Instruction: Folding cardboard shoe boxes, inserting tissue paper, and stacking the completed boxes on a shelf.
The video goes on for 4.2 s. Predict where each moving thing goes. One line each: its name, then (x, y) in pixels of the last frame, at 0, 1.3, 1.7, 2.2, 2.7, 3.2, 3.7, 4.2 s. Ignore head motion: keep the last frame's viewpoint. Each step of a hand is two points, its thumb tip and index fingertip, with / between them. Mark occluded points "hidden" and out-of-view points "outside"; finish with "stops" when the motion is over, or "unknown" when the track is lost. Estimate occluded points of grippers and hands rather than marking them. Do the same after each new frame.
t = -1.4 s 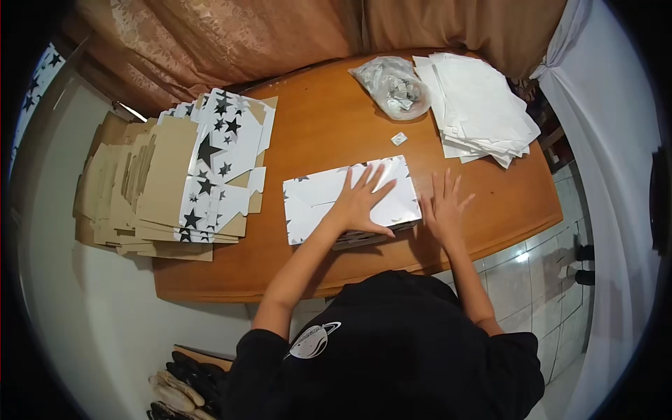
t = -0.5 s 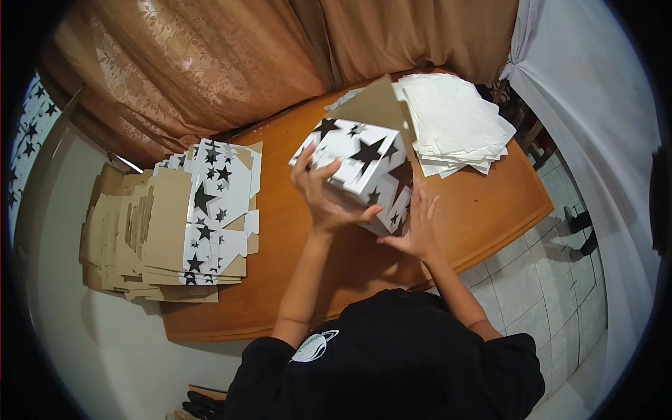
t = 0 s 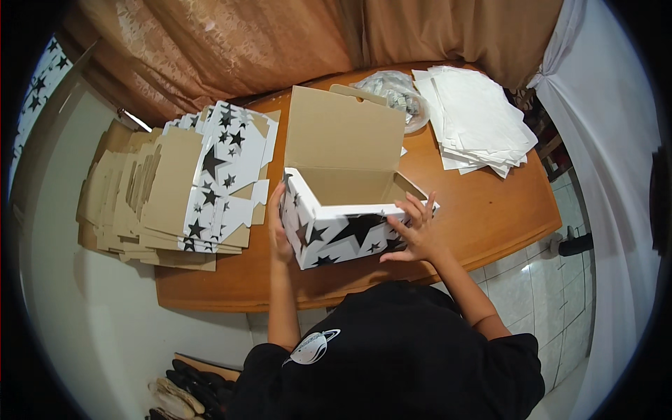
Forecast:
white tissue paper sheet: (481, 113) (481, 113) (481, 113) (484, 118) (474, 126) (463, 134) (384, 147) (350, 188)
left hand: (279, 225)/(282, 186) (436, 179)/(434, 154) (453, 170)/(453, 151) (457, 163)/(455, 147) (459, 143)/(451, 132) (456, 146)/(464, 123) (363, 189)/(357, 163) (317, 219)/(316, 211)
right hand: (381, 255)/(384, 219) (453, 172)/(452, 163) (469, 166)/(469, 157) (464, 175)/(462, 158) (458, 189)/(459, 172) (494, 184)/(498, 175) (435, 180)/(434, 164) (405, 207)/(401, 195)

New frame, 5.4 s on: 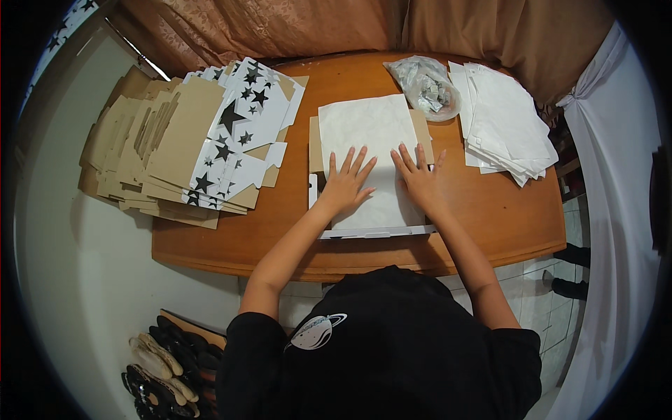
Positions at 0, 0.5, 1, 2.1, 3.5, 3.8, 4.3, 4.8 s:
small white silica gel packet: hidden hidden hidden hidden (441, 147) (348, 191) (326, 228) (326, 228)
left hand: (373, 189)/(375, 159) (370, 226)/(387, 210) (357, 232)/(380, 210) (348, 241)/(371, 204) (395, 151)/(398, 131) (326, 150)/(318, 131) (312, 158)/(302, 150) (333, 164)/(313, 140)
right hand: (403, 180)/(393, 153) (404, 195)/(399, 164) (388, 208)/(373, 188) (405, 224)/(390, 201) (443, 151)/(442, 142) (382, 192)/(376, 172) (422, 146)/(429, 133) (414, 155)/(418, 137)

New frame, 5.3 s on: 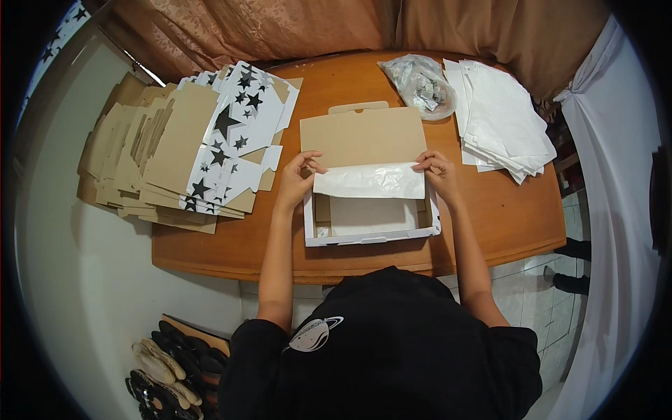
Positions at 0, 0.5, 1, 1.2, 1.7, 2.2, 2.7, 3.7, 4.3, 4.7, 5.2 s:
white shoe box with black stars: (369, 184) (369, 184) (369, 184) (369, 184) (367, 178) (371, 199) (369, 213) (368, 205) stops
white tissue paper sheet: (370, 191) (368, 209) (372, 209) (372, 206) (372, 206) hidden hidden hidden hidden hidden hidden
left hand: (317, 176)/(321, 157) (315, 197)/(319, 183) (342, 217)/(342, 207) (332, 206)/(310, 182) (306, 167)/(294, 159) (286, 221)/(304, 188) (330, 244)/(302, 217) (353, 242)/(316, 219) (369, 246)/(366, 236) stops
right hand: (423, 171)/(417, 170) (434, 193)/(422, 193) (416, 203)/(407, 190) (410, 199)/(421, 176) (415, 167)/(429, 146) (455, 194)/(433, 178) (416, 243)/(429, 203) (406, 239)/(420, 212) (381, 247)/(375, 233) stops

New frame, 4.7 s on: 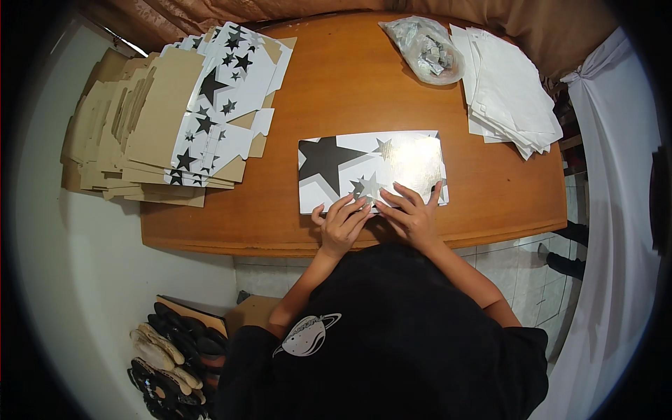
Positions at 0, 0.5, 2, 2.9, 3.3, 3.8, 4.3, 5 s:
white shoe box with black stars: (372, 172) (371, 171) (359, 158) hidden hidden hidden hidden hidden
left hand: (369, 215)/(368, 208) (367, 217)/(365, 206) (376, 203)/(421, 115) unknown
right hand: (384, 216)/(378, 205) (384, 214)/(379, 205) (435, 170)/(426, 137) unknown

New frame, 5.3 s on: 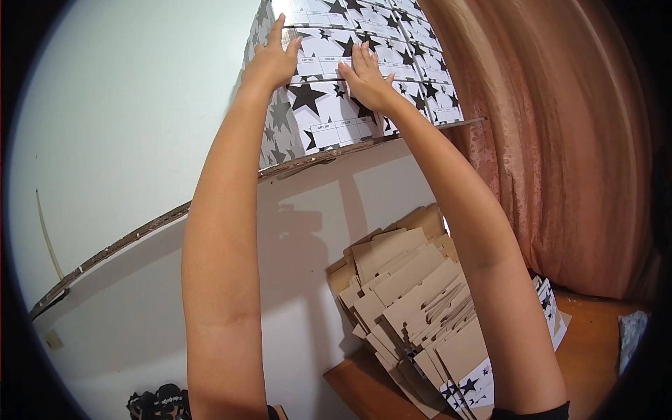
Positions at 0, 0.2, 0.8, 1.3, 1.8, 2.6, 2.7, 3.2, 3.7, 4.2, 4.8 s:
white shoe box with black stars: (470, 367) (470, 367) (470, 367) (500, 349) (525, 380) (552, 415) (554, 417) hidden hidden hidden hidden
left hand: (297, 37)/(277, 15) (301, 42)/(275, 19) (414, 156)/(401, 114) (476, 380)/(474, 363) (504, 406)/(501, 398) outside outside outside outside outside/(541, 415) outside
right hand: (337, 65)/(357, 45) (335, 64)/(356, 45) (414, 162)/(411, 135) (486, 415)/(486, 408) (517, 402)/(535, 392) unknown

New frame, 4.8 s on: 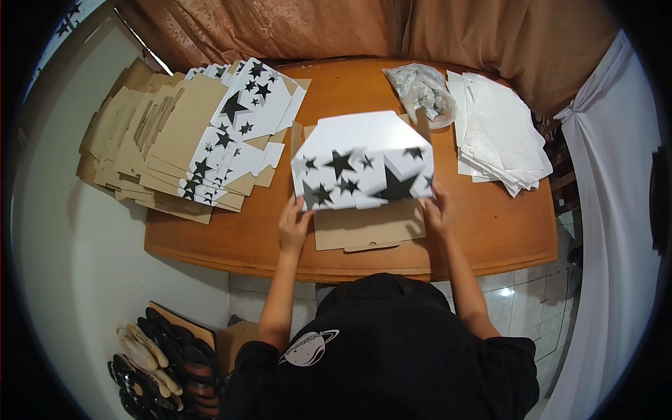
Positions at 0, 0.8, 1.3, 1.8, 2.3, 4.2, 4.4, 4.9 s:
white shoe box with black stars: (363, 176) (378, 206) (365, 206) (367, 206) (368, 205) (371, 200) stops
left hand: (310, 211)/(301, 201) (325, 228)/(319, 210) (332, 238)/(301, 206) (328, 237)/(285, 208) (336, 239)/(331, 220) (395, 244)/(382, 189) stops
right hand: (425, 204)/(430, 186) (430, 220)/(428, 211) (421, 169)/(439, 137) (419, 187)/(403, 174) (415, 194)/(400, 181) (406, 230)/(407, 210) (406, 231)/(405, 219) (397, 219)/(405, 211)

